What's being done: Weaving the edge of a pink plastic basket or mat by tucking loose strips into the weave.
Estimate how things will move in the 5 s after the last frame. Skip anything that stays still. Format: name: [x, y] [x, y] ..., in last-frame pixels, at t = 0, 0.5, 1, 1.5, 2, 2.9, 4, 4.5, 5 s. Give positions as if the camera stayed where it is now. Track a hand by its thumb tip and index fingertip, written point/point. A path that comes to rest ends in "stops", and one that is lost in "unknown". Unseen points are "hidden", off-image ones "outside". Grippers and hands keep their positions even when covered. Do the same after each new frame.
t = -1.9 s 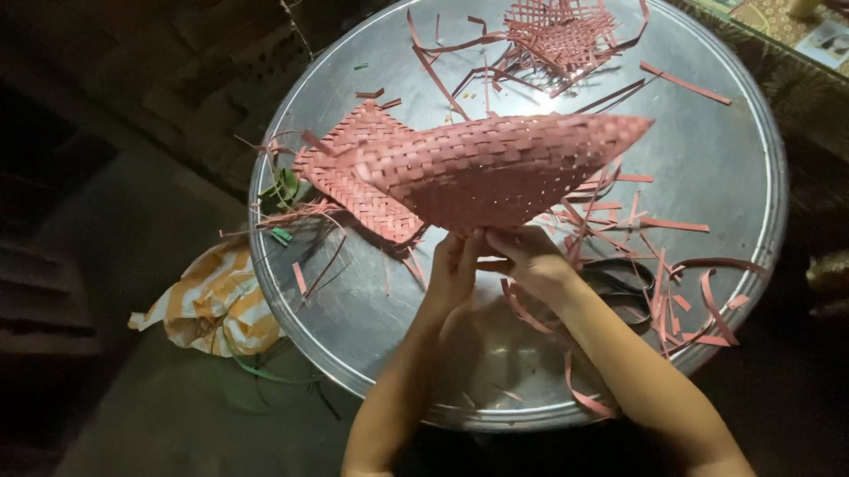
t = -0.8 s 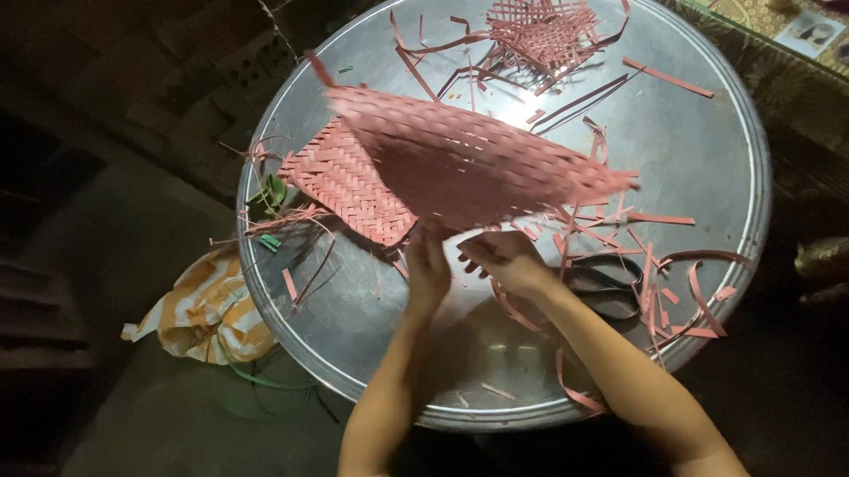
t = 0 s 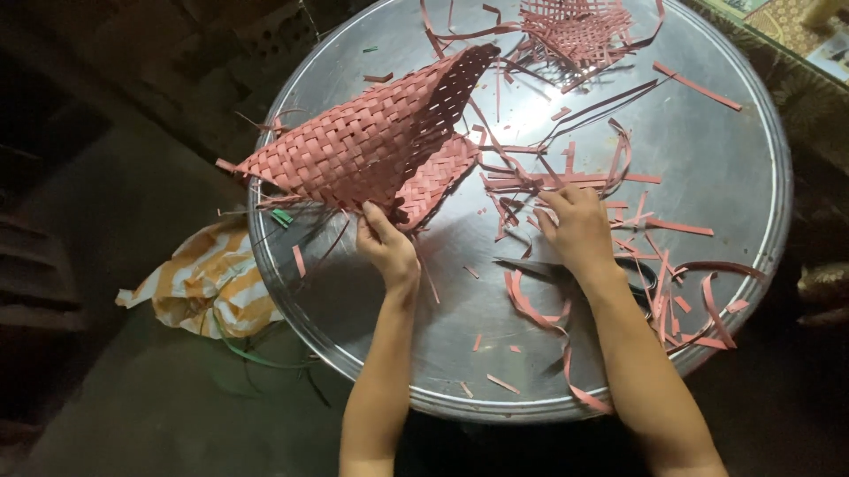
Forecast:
curled pink woven sheet: [369, 143] [373, 145] [407, 139] [446, 145] [446, 145] [471, 148] [504, 164] [501, 175] [506, 180]
long thin pink strip: [547, 179] [552, 182] [627, 169] [587, 265] [592, 267] [614, 253] [651, 269] [668, 275] [676, 280]
left hand: [364, 201]/[389, 208] [373, 202]/[396, 209] [423, 209]/[441, 224] [449, 208]/[469, 234] [451, 209]/[466, 209] [450, 215]/[455, 206] [439, 186]/[479, 195] [476, 208]/[482, 214] [453, 195]/[496, 209]
right hand: [538, 214]/[539, 198] [550, 201]/[549, 200] [565, 189]/[564, 184] [512, 220]/[502, 209] [506, 222]/[495, 210] [496, 223]/[496, 219] [497, 221]/[497, 218] [514, 213]/[516, 212] [514, 208]/[517, 205]

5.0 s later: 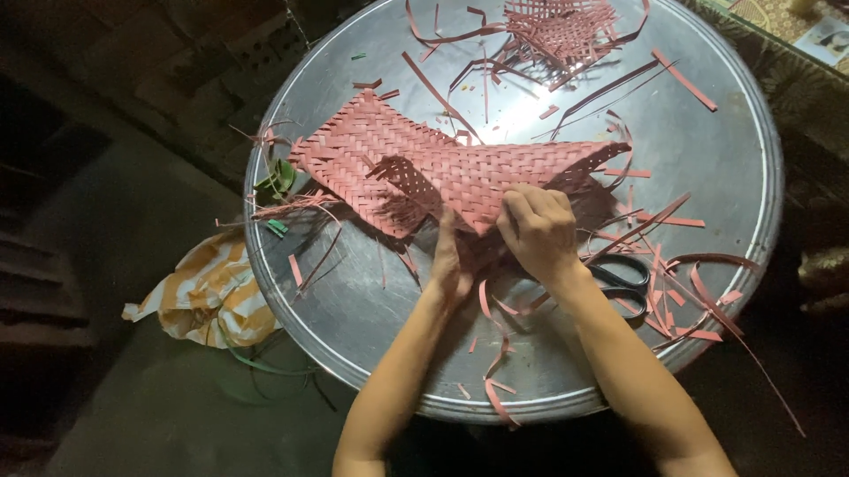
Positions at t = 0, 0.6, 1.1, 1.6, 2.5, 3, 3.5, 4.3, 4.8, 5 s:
curled pink woven sheet: [494, 179] [493, 179] [490, 176] [462, 158] [465, 157] [465, 158] [464, 158] [474, 160] stops
long thin pink strip: [663, 272] [665, 273] [665, 273] [665, 282] [665, 295] [666, 296] [667, 299] [667, 299] [663, 300] [660, 302]
left hand: [441, 196]/[486, 207] [471, 214]/[473, 228] [465, 213]/[465, 236] [455, 220]/[457, 215] [463, 210]/[470, 209] [466, 217]/[470, 211] [465, 216]/[472, 215] [469, 220]/[476, 214] stops
right hand: [501, 206]/[504, 203] [499, 210]/[504, 204] [505, 213]/[503, 207] [491, 228]/[491, 226] [495, 220]/[493, 214] [495, 220]/[493, 214] [494, 218]/[494, 216] [493, 220]/[491, 215] [495, 222]/[494, 221] [501, 219]/[492, 220]

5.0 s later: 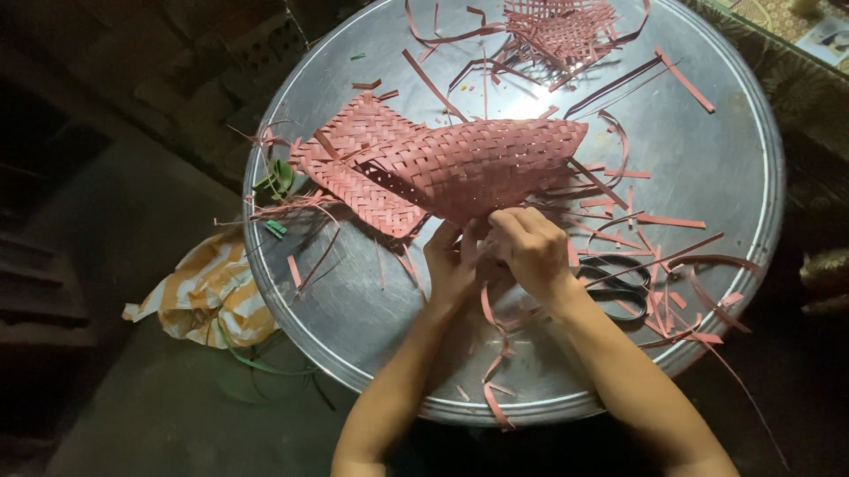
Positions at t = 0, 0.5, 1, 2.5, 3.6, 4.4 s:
curled pink woven sheet: [478, 164] [477, 165] [469, 167] [474, 162] [466, 165] [442, 166]
long thin pink strip: [663, 305] [657, 303] [640, 302] [615, 298] [619, 303] [609, 297]
left hand: [473, 223]/[480, 218] [482, 221]/[488, 231] [474, 215]/[478, 222] [490, 233]/[485, 220] [468, 226]/[463, 209] [443, 210]/[457, 226]

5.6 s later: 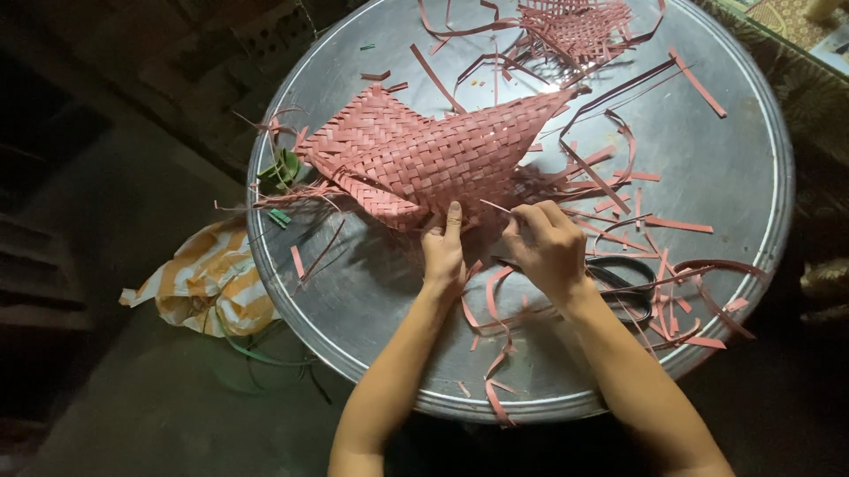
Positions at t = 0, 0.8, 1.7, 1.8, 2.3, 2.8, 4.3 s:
long thin pink strip: [613, 298] [603, 291] [607, 290] [607, 291] [606, 291] [602, 291] [598, 256]
right hand: [514, 218]/[513, 214] [516, 219]/[513, 217] [512, 225]/[511, 222] [513, 225]/[510, 220] [512, 224]/[511, 221] [509, 220]/[506, 216] [542, 203]/[537, 196]

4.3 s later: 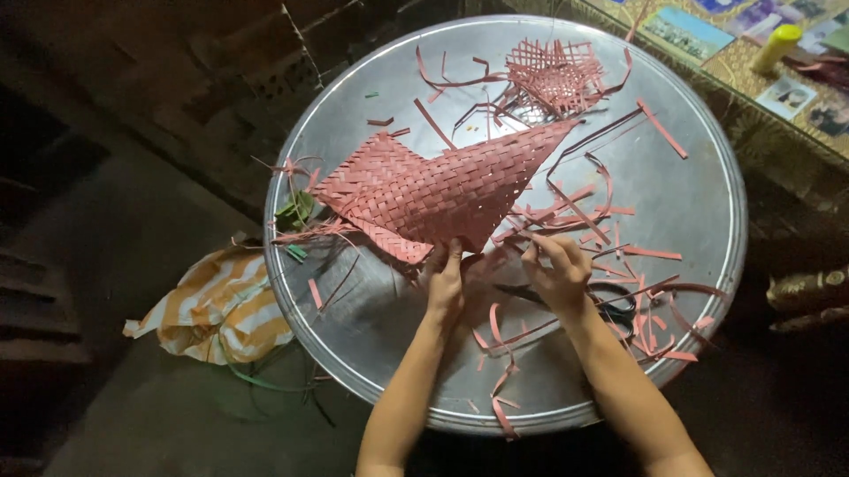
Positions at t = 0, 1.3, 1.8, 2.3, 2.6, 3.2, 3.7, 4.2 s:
curled pink woven sheet: [454, 191] [471, 189] [473, 186] [460, 191] [462, 178] [461, 181] [461, 185] [463, 190]
long thin pink strip: [584, 285] [568, 262] [543, 256] [520, 250] [523, 245] [527, 250] [521, 246] [528, 257]

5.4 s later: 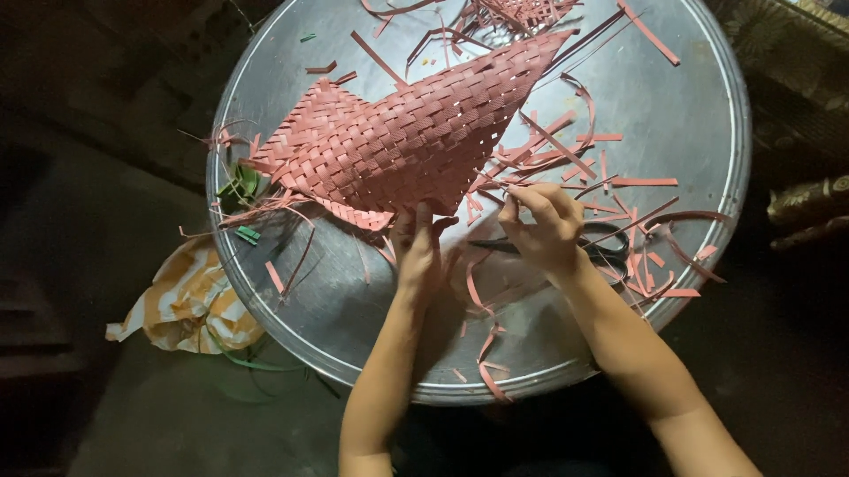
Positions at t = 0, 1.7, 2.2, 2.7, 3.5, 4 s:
curled pink woven sheet: [411, 136] [420, 139] [411, 149] [416, 142] [409, 138] [394, 143]
long thin pink strip: [511, 189] hidden hidden [711, 318] [464, 176] [467, 190]
left hand: [425, 202]/[432, 203] [434, 202]/[437, 194] [429, 199]/[433, 194] [428, 196]/[437, 191] [419, 191]/[422, 187] [407, 193]/[412, 194]

